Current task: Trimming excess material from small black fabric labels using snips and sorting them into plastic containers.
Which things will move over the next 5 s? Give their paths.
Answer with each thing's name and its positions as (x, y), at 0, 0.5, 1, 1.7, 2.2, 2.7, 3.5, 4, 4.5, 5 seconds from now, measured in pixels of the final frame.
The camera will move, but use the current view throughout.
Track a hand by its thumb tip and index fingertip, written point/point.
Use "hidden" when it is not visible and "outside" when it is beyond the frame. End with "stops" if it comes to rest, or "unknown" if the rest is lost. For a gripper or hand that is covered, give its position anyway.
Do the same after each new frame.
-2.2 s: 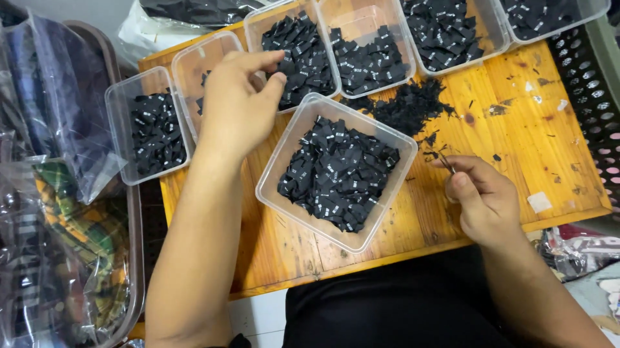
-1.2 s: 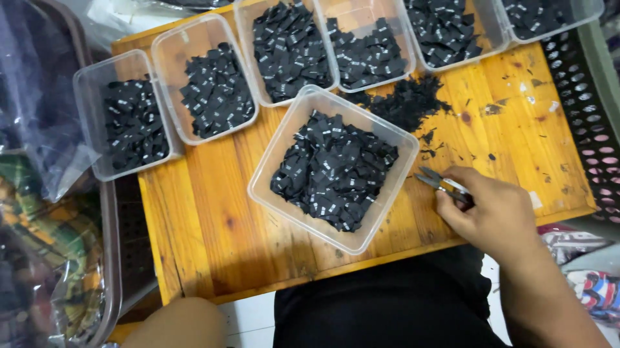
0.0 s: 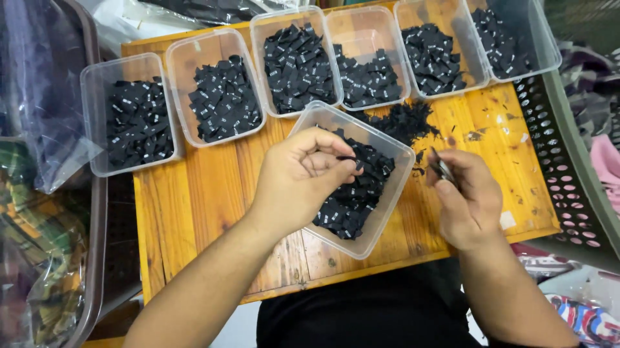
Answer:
metal thread snips: (444, 171) (421, 175) (437, 151) (410, 169) (403, 170) (402, 188) (444, 214) (440, 215) (443, 210) (446, 221)
small black fabric label: (349, 160) (355, 164) (345, 178) (356, 165) (360, 164) (371, 175) (396, 205) (398, 209) (402, 214) (407, 217)
left hand: (355, 166)/(349, 157) (355, 167)/(353, 162) (354, 178)/(359, 170) (356, 171)/(361, 161) (351, 169)/(363, 160) (363, 180)/(367, 171) (388, 210)/(387, 190) (387, 218)/(403, 194) (393, 220)/(411, 197) (398, 226)/(398, 201)
right hand: (443, 181)/(441, 157) (409, 182)/(412, 154) (429, 155)/(431, 138) (413, 182)/(400, 154) (415, 182)/(401, 160) (408, 195)/(392, 176) (411, 211)/(408, 208) (403, 216)/(407, 206) (408, 215)/(407, 200) (410, 221)/(415, 216)

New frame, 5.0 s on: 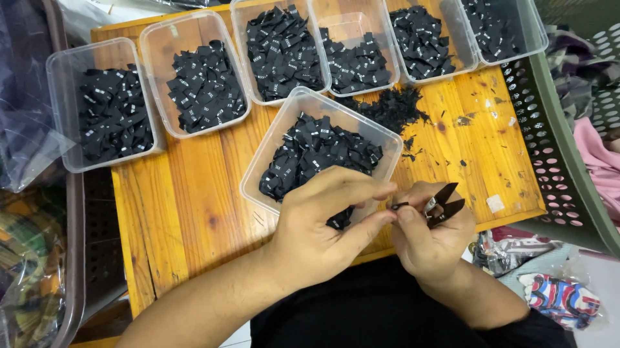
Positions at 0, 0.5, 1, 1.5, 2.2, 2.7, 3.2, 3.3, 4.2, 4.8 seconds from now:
metal thread snips: (439, 207) (438, 209) (436, 212) (431, 215) (416, 222) (422, 202) (427, 205) (429, 205) stops
small black fabric label: (399, 205) (395, 205) (393, 206) (389, 210) (381, 210) (381, 199) (387, 206) stops
left hand: (391, 214)/(391, 188) (386, 210)/(389, 203) (387, 209)/(383, 206) (384, 208)/(379, 212) (377, 200)/(381, 190) (372, 201)/(370, 170) (379, 208)/(374, 186) (380, 209)/(377, 189) (386, 214)/(383, 207) (385, 213)/(379, 214)
right hand: (403, 208)/(407, 203) (402, 209)/(405, 199) (400, 210)/(405, 202) (396, 213)/(397, 204) (389, 211)/(390, 207) (393, 205)/(389, 191) (385, 215)/(388, 207) (388, 214)/(389, 207) stops

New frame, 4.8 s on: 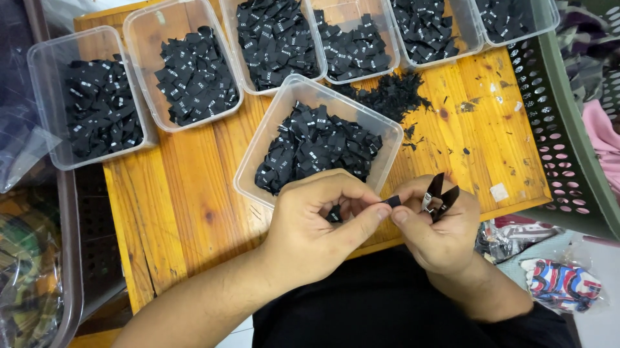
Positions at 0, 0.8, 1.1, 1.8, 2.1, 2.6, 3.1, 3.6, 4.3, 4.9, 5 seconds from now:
metal thread snips: (437, 199) (436, 198) (434, 197) (435, 194) (432, 197) (429, 196) (432, 192) (451, 178) (456, 159) stops
left hand: (386, 209)/(380, 210) (379, 206)/(377, 205) (379, 207)/(376, 206) (382, 211)/(380, 197) (378, 204)/(377, 202) (376, 201)/(373, 206) (378, 207)/(377, 197) (284, 103)/(299, 119) (268, 71)/(276, 52) (274, 155)/(285, 170) (263, 155)/(276, 170)
right hand: (394, 209)/(394, 200) (393, 206)/(395, 195) (392, 203)/(394, 196) (394, 200)/(396, 198) (391, 200)/(392, 198) (389, 201)/(391, 198) (391, 195)/(390, 194) (414, 176)/(408, 168) (426, 154)/(425, 149) (427, 155)/(432, 149) (426, 155)/(431, 149)

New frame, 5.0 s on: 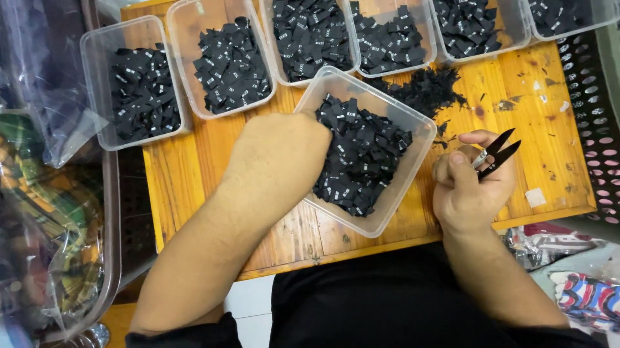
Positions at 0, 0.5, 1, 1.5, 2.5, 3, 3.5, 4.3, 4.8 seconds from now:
metal thread snips: (491, 157) (489, 156) (493, 157) (499, 157) (442, 173) (448, 158) (454, 159) (461, 154) (448, 146)
small bunch of black fabric labels: hidden hidden hidden hidden (393, 165) (399, 170) (404, 171) (409, 150) (405, 153)
left hand: (291, 142)/(303, 158) (296, 148)/(302, 158) (303, 142)/(305, 155) (295, 142)/(300, 150) (389, 173)/(387, 186) (387, 172)/(398, 188) (398, 172)/(401, 176) (411, 169)/(399, 134) (394, 154)/(403, 105)
right hand: (456, 150)/(461, 144) (454, 150)/(459, 143) (458, 152)/(458, 144) (466, 152)/(459, 144) (401, 176)/(409, 162) (408, 167)/(414, 159) (408, 169)/(409, 162) (422, 161)/(419, 151) (407, 156)/(414, 157)

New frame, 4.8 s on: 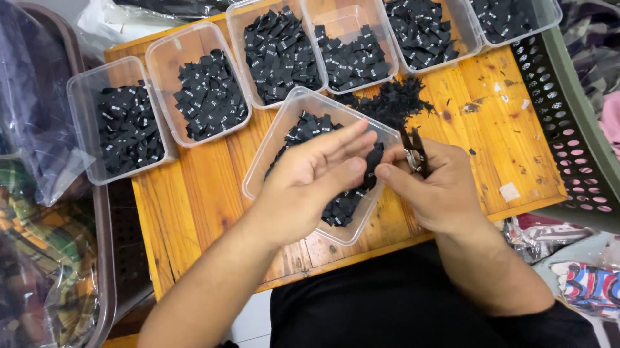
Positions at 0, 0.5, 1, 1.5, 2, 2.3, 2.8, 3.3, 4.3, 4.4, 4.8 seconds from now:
metal thread snips: (414, 155) (358, 158) (368, 154) (363, 148) (369, 142) (368, 143) (370, 141) (371, 151) (365, 157) (366, 157) (378, 151)
small bunch of black fabric labels: (373, 164) (322, 164) (322, 163) (324, 164) (322, 166) (318, 167) (322, 163) (319, 170) (316, 169) (316, 170) (304, 179)
left hand: (359, 168)/(366, 122) (317, 161)/(333, 140) (311, 165)/(327, 145) (323, 173)/(330, 144) (327, 176)/(320, 141) (325, 172)/(318, 143) (314, 174)/(318, 146) (333, 179)/(322, 148) (329, 168)/(325, 152) (329, 168)/(328, 156) (298, 173)/(305, 162)
right hand: (378, 167)/(384, 167) (336, 176)/(332, 160) (341, 162)/(335, 152) (338, 162)/(343, 161) (344, 160)/(348, 157) (343, 161)/(348, 155) (347, 150)/(345, 155) (345, 160)/(339, 157) (339, 155)/(331, 139) (341, 153)/(333, 137) (347, 147)/(340, 137)

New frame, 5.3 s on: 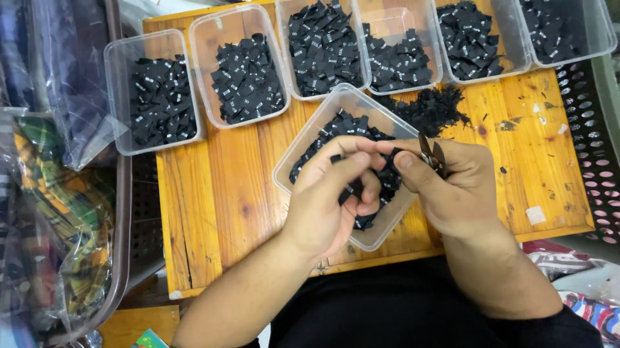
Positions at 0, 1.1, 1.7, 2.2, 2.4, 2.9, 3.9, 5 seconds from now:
metal thread snips: (433, 159) (447, 166) (445, 240) (440, 236) (453, 225) (458, 200) (440, 192) (436, 190)
square clear plastic tub of black labels: (353, 167) (351, 163) (342, 171) (335, 166) (332, 161) stops
small bunch of black fabric labels: (351, 184) (306, 154) (322, 157) (337, 170) (346, 173) (396, 185) (402, 190) (406, 191)
left hand: (366, 158)/(378, 150) (334, 139)/(332, 134) (349, 147)/(357, 137) (366, 157)/(366, 153) (378, 165)/(379, 158) (435, 182)/(436, 176) (442, 183)/(443, 177) (444, 182)/(448, 186)
right hand: (399, 157)/(383, 142) (407, 171)/(439, 178) (388, 258)/(436, 228) (385, 242)/(432, 224) (400, 252)/(448, 223) (466, 213)/(434, 196) (451, 207)/(425, 197) (447, 204)/(421, 198)

